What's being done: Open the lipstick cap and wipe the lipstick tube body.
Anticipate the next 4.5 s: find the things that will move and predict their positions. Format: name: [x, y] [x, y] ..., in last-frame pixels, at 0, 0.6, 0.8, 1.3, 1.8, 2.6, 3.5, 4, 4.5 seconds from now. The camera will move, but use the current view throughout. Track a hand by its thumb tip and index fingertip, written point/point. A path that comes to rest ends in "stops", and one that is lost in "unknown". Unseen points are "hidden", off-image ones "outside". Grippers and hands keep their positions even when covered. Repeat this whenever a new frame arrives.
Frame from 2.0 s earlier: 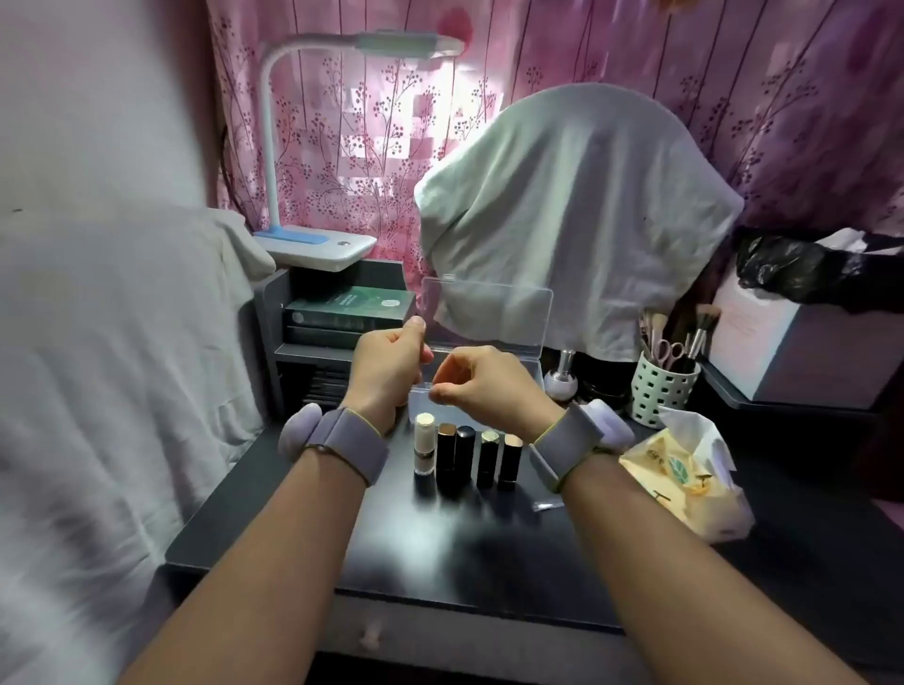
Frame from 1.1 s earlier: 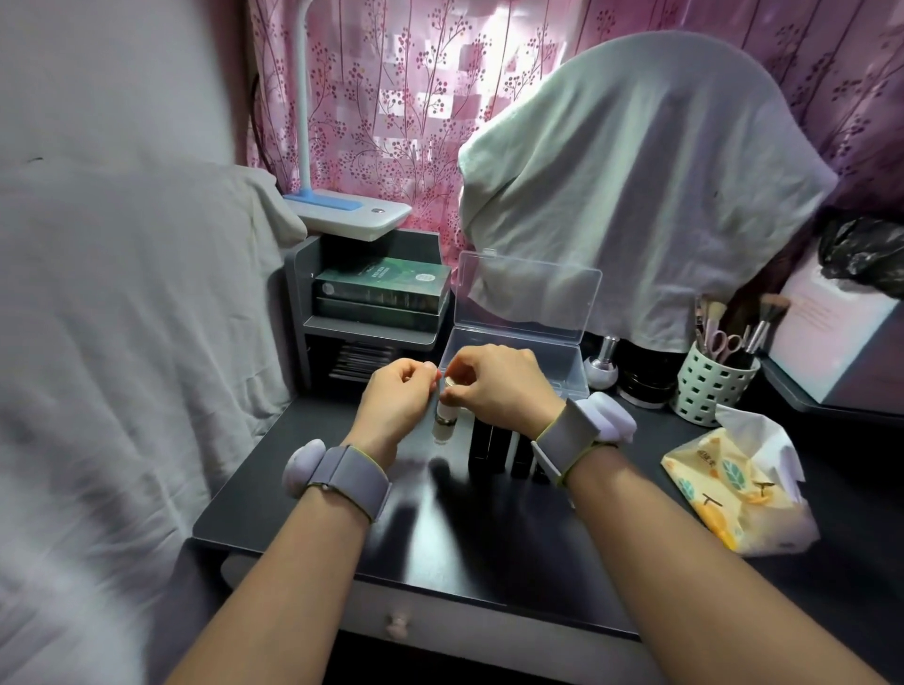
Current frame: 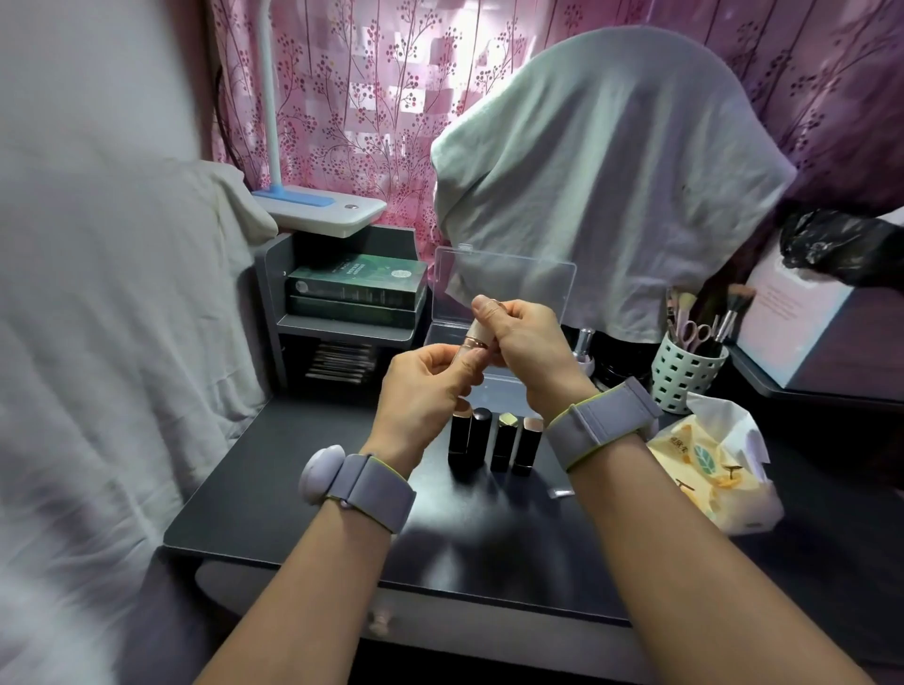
white and rose-gold lipstick tube: [470, 350] [495, 353] [495, 357] [540, 369] [547, 379] [549, 384] [553, 386] [539, 386] [567, 382]
white lipstick cap: [480, 331] [539, 308] [551, 321] [573, 374] [573, 427] [571, 452] stops
left hand: [483, 349]/[482, 364] [499, 367]/[492, 378] [505, 371]/[490, 376] [547, 383]/[529, 387] [556, 399]/[542, 397] [554, 404]/[547, 402] [550, 397]/[560, 401] [556, 406]/[527, 399] [580, 400]/[571, 395]
right hand: [472, 300]/[476, 325] [537, 275]/[533, 300] [546, 287]/[545, 303] [557, 355]/[574, 353] [562, 420]/[570, 410] [562, 446]/[572, 424] [550, 369]/[547, 375] [535, 370]/[535, 375] [585, 346]/[580, 363]

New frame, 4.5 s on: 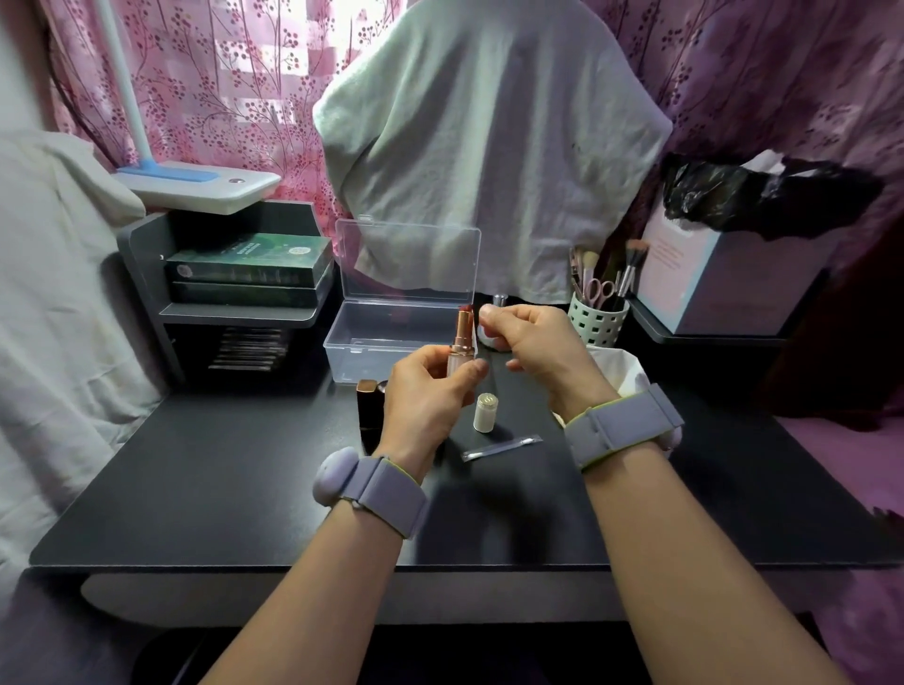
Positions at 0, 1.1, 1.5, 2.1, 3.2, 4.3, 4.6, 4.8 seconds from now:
white and rose-gold lipstick tube: [462, 345] [574, 356] [571, 374] [567, 383] [545, 356] [463, 300] [445, 295] [437, 295]
white tissue: [621, 370] [624, 362] [632, 363] [647, 359] [666, 285] [515, 324] [498, 335] [489, 334]
left hand: [481, 362]/[472, 359] [596, 368]/[592, 378] [595, 379]/[586, 396] [584, 393]/[574, 408] [570, 362]/[563, 378] [486, 303]/[485, 324] [466, 300]/[468, 319] [459, 294]/[463, 316]
right hand: [481, 308]/[479, 326] [619, 357]/[623, 350] [621, 366]/[623, 379] [649, 337]/[640, 346] [690, 239]/[675, 251] [520, 317]/[514, 315] [520, 319]/[501, 319] [495, 340]/[483, 313]

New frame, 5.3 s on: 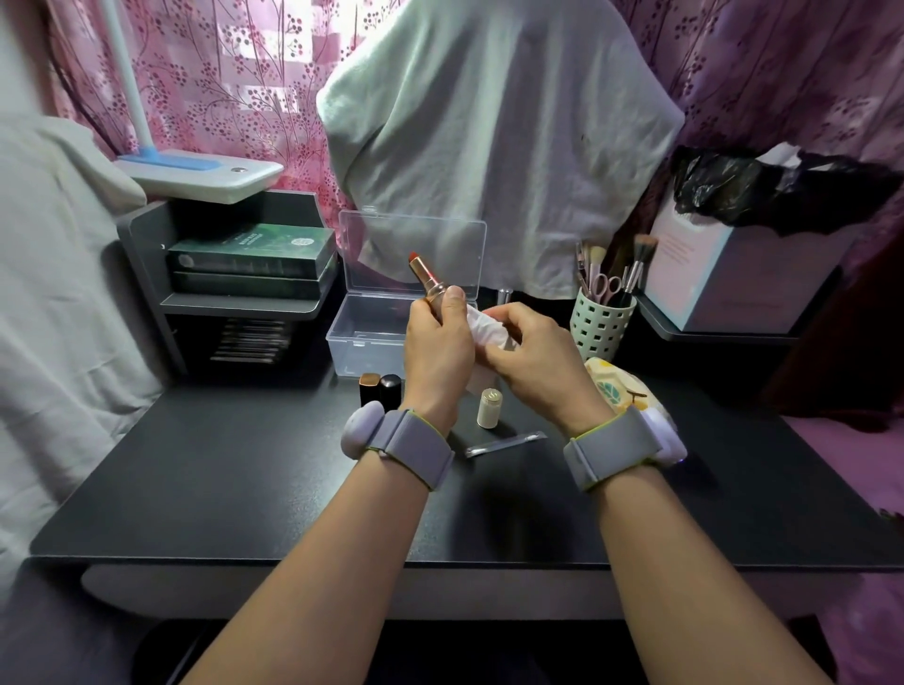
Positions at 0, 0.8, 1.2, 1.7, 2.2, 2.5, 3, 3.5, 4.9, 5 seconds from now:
white and rose-gold lipstick tube: [429, 282] [430, 286] [422, 291] [411, 287] [418, 285] [417, 296] [412, 295] [418, 299] [409, 306] [408, 304]
white tissue: [487, 332] [478, 315] [469, 306] [448, 323] [450, 322] [471, 298] [432, 302] [412, 299] [407, 294] [404, 299]
left hand: [452, 285]/[457, 303] [458, 295]/[448, 302] [444, 308]/[435, 316] [431, 295]/[429, 308] [442, 298]/[434, 306] [433, 309]/[412, 316] [412, 316]/[395, 314] [406, 316]/[399, 324] [416, 310]/[403, 321] [412, 309]/[404, 320]
right hand: [476, 342]/[481, 321] [494, 297]/[495, 292] [479, 291]/[490, 278] [447, 291]/[457, 293] [442, 305]/[439, 305] [461, 291]/[465, 289] [439, 309]/[435, 285] [427, 307]/[421, 284] [421, 302]/[411, 280] [422, 310]/[407, 290]

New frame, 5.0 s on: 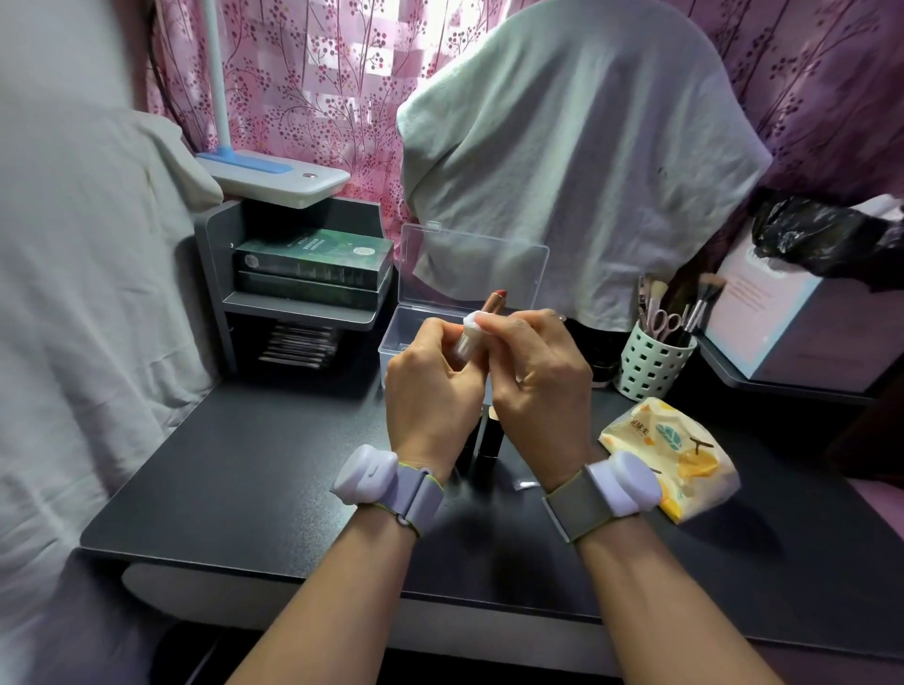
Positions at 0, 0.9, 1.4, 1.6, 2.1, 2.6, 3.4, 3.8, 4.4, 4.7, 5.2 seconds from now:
white and rose-gold lipstick tube: [476, 328] [481, 330] [484, 321] [484, 318] [492, 314] [486, 311] [495, 337] [483, 343] [503, 351] [498, 348] [480, 329]
white tissue: [476, 323] [496, 301] [499, 306] [496, 304] [506, 302] [495, 323] [517, 311] [502, 343] [496, 338] [517, 361] [532, 346]
left hand: [481, 333]/[470, 344] [496, 339]/[484, 354] [491, 331]/[492, 355] [488, 332]/[490, 356] [493, 329]/[501, 355] [476, 329]/[504, 357] [476, 333]/[512, 371] [468, 341]/[500, 376] [484, 344]/[508, 392] [479, 340]/[503, 385] [487, 348]/[473, 361]
right hand: [495, 337]/[480, 314] [513, 306]/[502, 285] [512, 313]/[506, 301] [506, 312]/[506, 304] [511, 307]/[512, 306] [510, 332]/[504, 319] [520, 314]/[521, 316] [511, 352]/[509, 348] [508, 344]/[489, 339] [514, 339]/[492, 333] [533, 325]/[530, 335]

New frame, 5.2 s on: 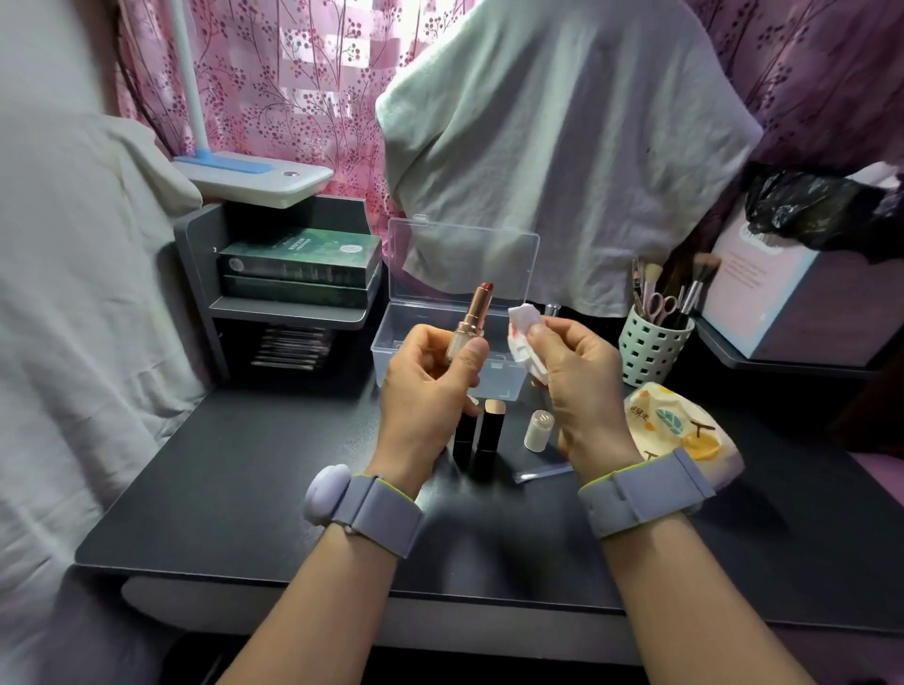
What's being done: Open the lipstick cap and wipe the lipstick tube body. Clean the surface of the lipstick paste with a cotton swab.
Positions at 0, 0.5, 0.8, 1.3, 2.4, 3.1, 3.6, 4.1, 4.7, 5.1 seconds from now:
white and rose-gold lipstick tube: [472, 322] [460, 341] [452, 337] [478, 342] [503, 417] [472, 459] [474, 459] [477, 470] [475, 478] [475, 478]
white tissue: [525, 336] [478, 312] [476, 344] [511, 340] [595, 503] hidden hidden [595, 504] stops
white cotton swab: [544, 473] [544, 473] [544, 473] [544, 473] [544, 473] [544, 473] [516, 472] [515, 412] [512, 379] [518, 375]
clear plastic swab wrapper: [544, 473] [544, 473] [544, 473] [544, 473] [544, 473] [544, 473] [516, 472] [515, 412] [512, 379] [525, 373]
left hand: [479, 341]/[466, 355] [476, 351]/[454, 357] [468, 351]/[448, 359] [494, 357]/[471, 367] [514, 434]/[495, 430] [487, 477]/[472, 468] [484, 479]/[471, 466] [482, 455]/[459, 431] [511, 384]/[507, 377] [495, 378]/[495, 380]
right hand: [526, 315]/[523, 325] [495, 328]/[486, 299] [490, 350]/[475, 334] [514, 330]/[515, 333] [570, 472]/[592, 470] [560, 462]/[543, 458] [533, 454]/[520, 457] [526, 409]/[522, 405] [520, 377]/[510, 364] [580, 366]/[541, 341]

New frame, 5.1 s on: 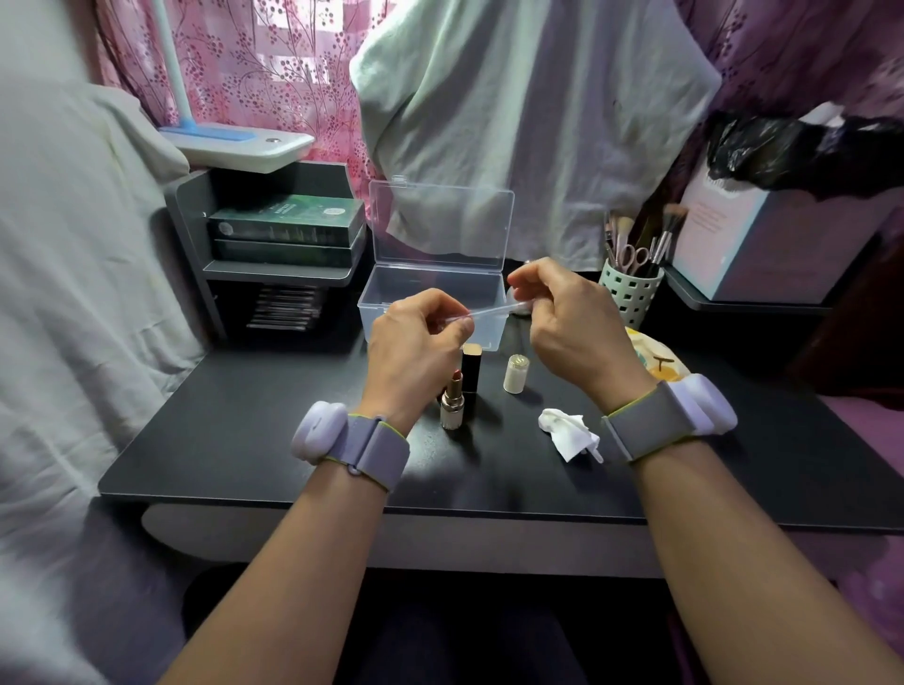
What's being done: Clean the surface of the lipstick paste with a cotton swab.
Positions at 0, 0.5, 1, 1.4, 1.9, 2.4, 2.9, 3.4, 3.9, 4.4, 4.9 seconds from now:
white cotton swab: [487, 312] [489, 312] [493, 311] [498, 309] [492, 306] [481, 298] [550, 224] [687, 137] [747, 95] [737, 95] [738, 102]
clear plastic swab wrapper: [493, 311] [494, 312] [497, 309] [504, 305] [496, 304] [514, 285] [576, 219] [718, 131] [828, 57] [840, 58] hidden
left hand: [468, 319]/[468, 321] [490, 315]/[487, 309] [486, 306]/[481, 313] [491, 312]/[489, 326] [483, 314]/[486, 335] [473, 307]/[480, 319] [544, 241]/[549, 244] [672, 167]/[685, 167] [724, 126]/[743, 125] [706, 124]/[728, 119] [718, 134]/[729, 127]
right hand: [544, 303]/[510, 285] [515, 308]/[508, 310] [513, 299]/[507, 299] [520, 294]/[520, 296] [517, 297]/[518, 292] [534, 282]/[526, 285] [587, 213]/[588, 229] [734, 132]/[729, 139] [853, 51]/[846, 63] [860, 50]/[859, 74] [847, 89]/[845, 113]

